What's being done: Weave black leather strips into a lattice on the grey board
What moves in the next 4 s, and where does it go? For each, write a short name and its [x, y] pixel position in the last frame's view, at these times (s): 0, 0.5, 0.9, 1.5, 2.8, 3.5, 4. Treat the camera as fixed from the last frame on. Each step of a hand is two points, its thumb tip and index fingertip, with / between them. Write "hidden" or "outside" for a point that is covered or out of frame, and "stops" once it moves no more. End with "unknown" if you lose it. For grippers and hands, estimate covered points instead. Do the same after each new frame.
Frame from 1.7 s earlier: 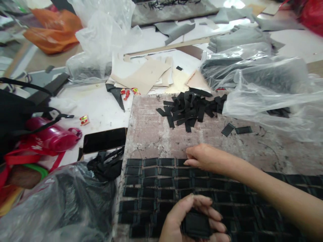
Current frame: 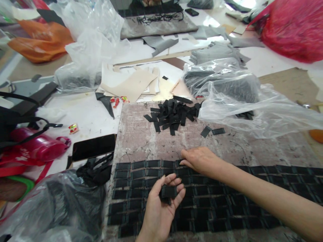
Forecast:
small stack of black leather strips: [168, 192] [165, 200] [164, 201] [173, 196] [213, 186] [212, 196] [212, 187]
black leather strip: hidden hidden hidden [178, 187] hidden [209, 161] [209, 161]
black leather strip: hidden hidden hidden hidden [214, 179] [221, 160] [229, 159]
left hand: [167, 177]/[173, 176] [164, 184]/[170, 183] [163, 185]/[169, 183] [174, 178]/[179, 171] [210, 168]/[214, 162] [207, 174]/[216, 172] [204, 166]/[213, 163]
right hand: [183, 162]/[186, 159] [178, 174]/[179, 173] [178, 166]/[178, 168] [183, 191]/[178, 185] [220, 181]/[218, 180] [220, 164]/[216, 161] [228, 165]/[222, 162]

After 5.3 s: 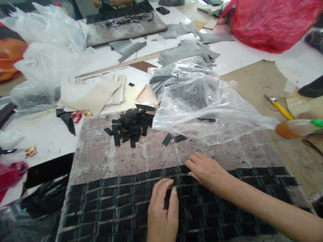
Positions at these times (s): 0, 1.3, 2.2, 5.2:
clear plastic bag: [202, 113] [202, 113] [202, 113] [200, 80]
black leather strip: [180, 138] [200, 165] hidden hidden
black leather strip: [167, 139] [167, 139] [215, 159] hidden
left hand: [176, 189]/[174, 183] [176, 177]/[179, 167] [190, 173]/[193, 164] [166, 89]/[168, 85]
right hand: [191, 170]/[190, 169] [206, 169]/[202, 167] [216, 161]/[213, 158] unknown

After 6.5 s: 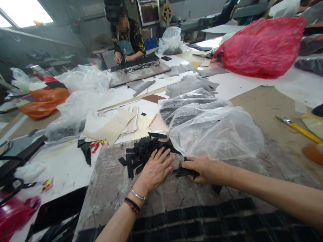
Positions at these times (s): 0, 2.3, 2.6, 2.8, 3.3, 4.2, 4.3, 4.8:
handful of black leather strips: [188, 172] [183, 178] stops
right hand: [193, 176]/[185, 172] [208, 172]/[202, 174] [214, 177]/[210, 179] [248, 195]/[245, 196] [268, 203]/[265, 202] [300, 208]/[291, 200] [299, 209]/[291, 201] [226, 175]/[218, 169]

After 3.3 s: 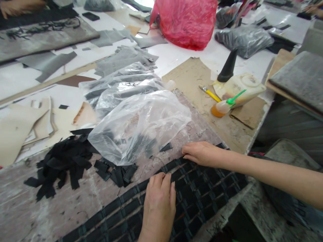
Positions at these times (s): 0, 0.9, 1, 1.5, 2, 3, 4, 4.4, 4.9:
black leather strip: hidden hidden hidden [150, 151] [169, 145] [205, 134] [210, 136] [213, 134] [217, 131]
black leather strip: hidden hidden hidden hidden hidden hidden [199, 144] [206, 141] [210, 142]
left hand: [170, 183]/[171, 174] [180, 164]/[182, 159] [181, 164]/[182, 159] [148, 158]/[143, 153] [131, 174]/[130, 166] unknown
right hand: [186, 157]/[185, 157] [203, 152]/[198, 149] [202, 153]/[198, 150] [157, 149]/[150, 146] [145, 154]/[145, 154] [204, 132]/[205, 136] [213, 135]/[213, 139] [219, 135]/[218, 137] [220, 130]/[219, 132]

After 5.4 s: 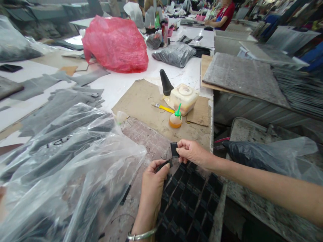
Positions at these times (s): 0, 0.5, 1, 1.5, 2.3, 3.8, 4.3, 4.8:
clear plastic bag: [71, 192] [71, 192] [71, 192] [71, 192] [71, 192] [71, 192] [71, 192] [54, 154]
black leather strip: [175, 149] [177, 150] [180, 154] [179, 153] [179, 154] [181, 154] [181, 154] hidden
black leather strip: [163, 165] [171, 162] [173, 163] [173, 165] [174, 164] hidden hidden hidden
left hand: [170, 163]/[167, 163] [170, 162]/[172, 162] [170, 161]/[173, 163] [169, 162]/[172, 163] [171, 172]/[175, 167] [192, 192]/[192, 179] unknown
right hand: [177, 152]/[177, 151] [179, 153]/[181, 152] [182, 151]/[180, 148] [183, 150]/[182, 148] [183, 149]/[182, 149] [182, 147]/[182, 149] [139, 193]/[134, 192] [92, 165]/[85, 152]

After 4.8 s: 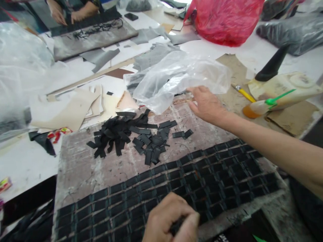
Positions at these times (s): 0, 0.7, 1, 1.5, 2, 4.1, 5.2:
clear plastic bag: [182, 79] [178, 112] stops
handful of black leather strips: [154, 141] [154, 141] [154, 141] [154, 141] [154, 141] [154, 141] [147, 143]
left hand: [193, 211]/[199, 225] [151, 153]/[148, 148] [147, 148]/[145, 143] [151, 180]/[146, 170] [150, 189]/[146, 179] [178, 184]/[177, 181] [145, 155]/[140, 145]
right hand: [190, 101]/[188, 91] [159, 143]/[157, 137] [162, 144]/[160, 137] [191, 160]/[189, 155] [191, 161]/[190, 158] [188, 131]/[186, 131] [147, 150]/[141, 138]

